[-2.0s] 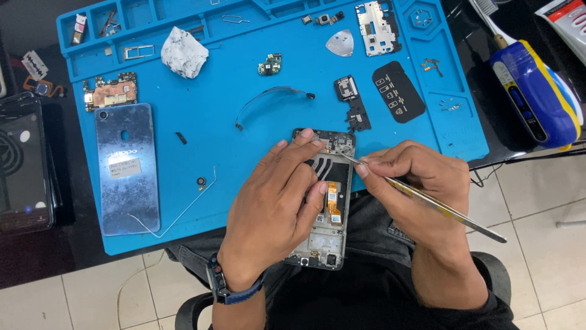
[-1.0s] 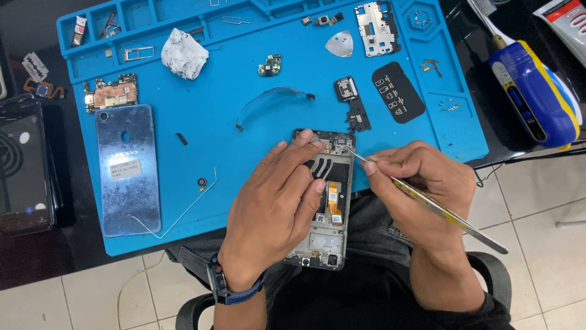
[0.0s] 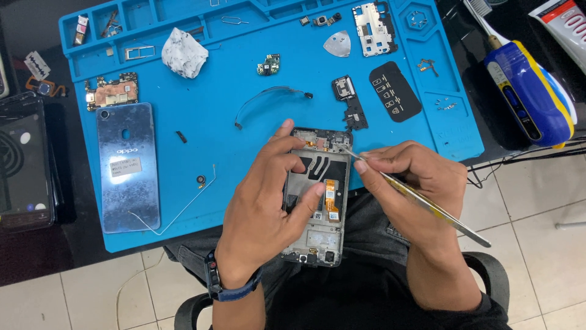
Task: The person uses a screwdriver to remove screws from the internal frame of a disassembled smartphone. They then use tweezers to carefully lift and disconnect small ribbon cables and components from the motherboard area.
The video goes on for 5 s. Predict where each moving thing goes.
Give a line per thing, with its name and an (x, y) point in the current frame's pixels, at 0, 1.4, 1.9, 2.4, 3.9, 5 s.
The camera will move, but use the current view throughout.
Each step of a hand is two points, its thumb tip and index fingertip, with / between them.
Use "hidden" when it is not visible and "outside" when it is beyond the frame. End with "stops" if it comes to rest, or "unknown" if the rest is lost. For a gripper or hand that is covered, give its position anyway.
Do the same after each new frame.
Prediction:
disassembled smartphone frame: (317, 197) (300, 167) (298, 158) (296, 155) (284, 158) (284, 158)
metal tweezers: (421, 199) (580, 228) outside (566, 73) (566, 73) (356, 302)
blue and yellow electric screwdriver: (528, 93) (528, 93) (528, 93) (528, 93) (314, 269) (289, 269)
left hand: (320, 188)/(306, 171) (278, 214)/(283, 159) (269, 202)/(275, 153) (274, 196)/(271, 152) (326, 305)/(320, 269) (295, 287)/(293, 259)
right hand: (359, 160)/(372, 168) (558, 218)/(579, 200) outside (583, 99)/outside outside (362, 302)/(354, 302)

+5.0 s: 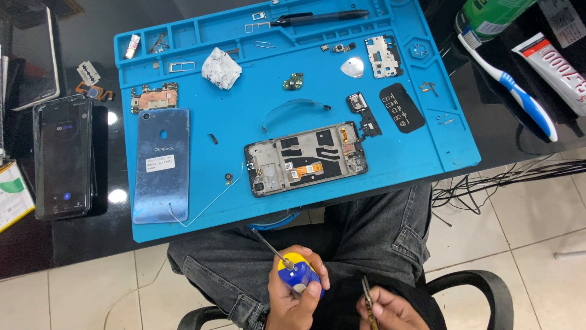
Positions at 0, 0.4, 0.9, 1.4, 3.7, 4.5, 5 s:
metal tweezers: (369, 304) (366, 266) (342, 260) (344, 258) hidden (337, 270) (354, 298)
blue and yellow electric screwdriver: (300, 275) (304, 280) (306, 277) (309, 276) outside (310, 306) outside
left hand: (315, 278)/(312, 254) (325, 286)/(318, 263) (323, 286)/(314, 261) (325, 284)/(314, 262) outside (320, 315)/(312, 295) outside
right hand: (373, 309)/(365, 310) (369, 268)/(365, 255) (339, 267)/(340, 253) (341, 266)/(343, 253) (431, 288)/(443, 285) (341, 278)/(342, 268) (358, 304)/(380, 307)

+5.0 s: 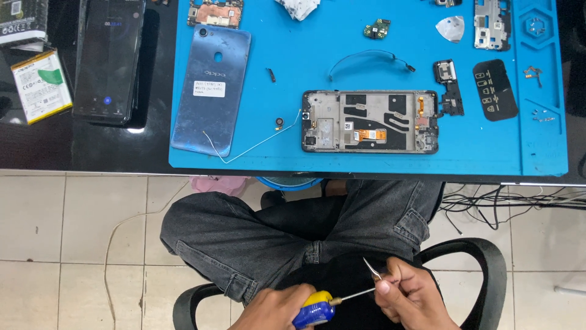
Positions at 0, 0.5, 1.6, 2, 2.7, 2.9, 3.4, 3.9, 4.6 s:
metal tweezers: (378, 278) hidden (371, 247) (394, 247) (456, 267) (406, 256) (397, 254) (418, 261) (414, 254)
blue and yellow electric screwdriver: (313, 310) (250, 312) (315, 258) (315, 249) (284, 251) (304, 249) (313, 253) (328, 281) (311, 263)
left hand: outside/(314, 301) outside/(268, 307) (320, 260)/(317, 242) (311, 234)/(311, 235) (292, 256)/(287, 233) (315, 255)/(308, 232) (323, 260)/(318, 237) (336, 294)/(345, 274) (333, 275)/(325, 261)
right hand: (373, 284)/(394, 292) (471, 268)/(468, 285) (375, 254)/(367, 262) (389, 252)/(386, 280) (463, 274)/(433, 273) (407, 261)/(397, 258) (393, 257)/(398, 260) (416, 264)/(431, 277) (409, 252)/(418, 258)

